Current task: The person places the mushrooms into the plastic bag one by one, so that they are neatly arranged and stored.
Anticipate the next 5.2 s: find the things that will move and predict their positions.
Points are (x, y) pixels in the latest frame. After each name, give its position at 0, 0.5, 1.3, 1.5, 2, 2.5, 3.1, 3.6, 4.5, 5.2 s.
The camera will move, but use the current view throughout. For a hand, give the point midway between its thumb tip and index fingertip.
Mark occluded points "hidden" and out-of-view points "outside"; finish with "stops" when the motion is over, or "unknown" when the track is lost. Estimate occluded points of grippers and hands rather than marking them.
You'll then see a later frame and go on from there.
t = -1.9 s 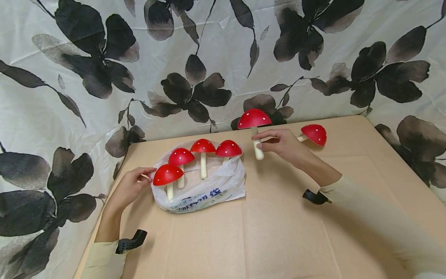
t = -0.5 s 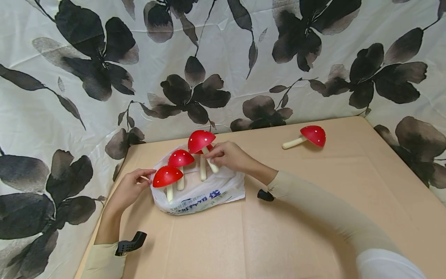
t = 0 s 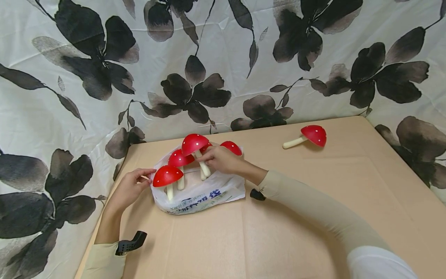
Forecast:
red-capped toy mushroom: (197, 150) (193, 159) (194, 168) (194, 168) (193, 167) (193, 167) (197, 173) (195, 174) (197, 171) (197, 171)
right hand: (198, 163) (197, 174) (203, 190) (202, 186) (189, 159) (191, 161) (195, 167) (193, 170) (203, 163) (232, 151)

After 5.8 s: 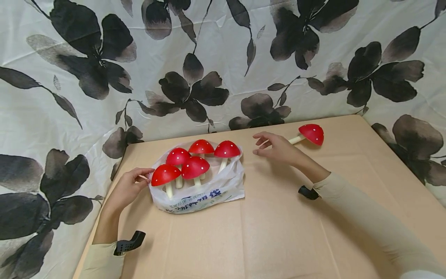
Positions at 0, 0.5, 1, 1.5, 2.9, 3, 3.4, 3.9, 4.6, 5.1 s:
red-capped toy mushroom: (308, 136) (308, 136) (308, 136) (306, 133) (292, 125) (291, 125) (279, 121) (261, 120) (237, 124) (219, 132)
right hand: (253, 145) (270, 146) (285, 148) (287, 144) (286, 136) (284, 135) (275, 132) (259, 132) (236, 137) (218, 148)

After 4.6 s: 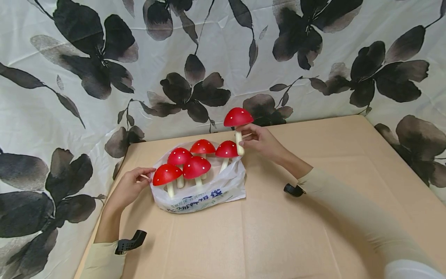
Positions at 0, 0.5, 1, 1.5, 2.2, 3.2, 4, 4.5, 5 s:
red-capped toy mushroom: (238, 124) (220, 133) (215, 145) (216, 148) (218, 154) (219, 154) (219, 156) (220, 161) (223, 170)
right hand: (237, 138) (220, 149) (214, 160) (216, 166) (225, 184) (218, 153) (220, 148) (222, 154) (226, 164)

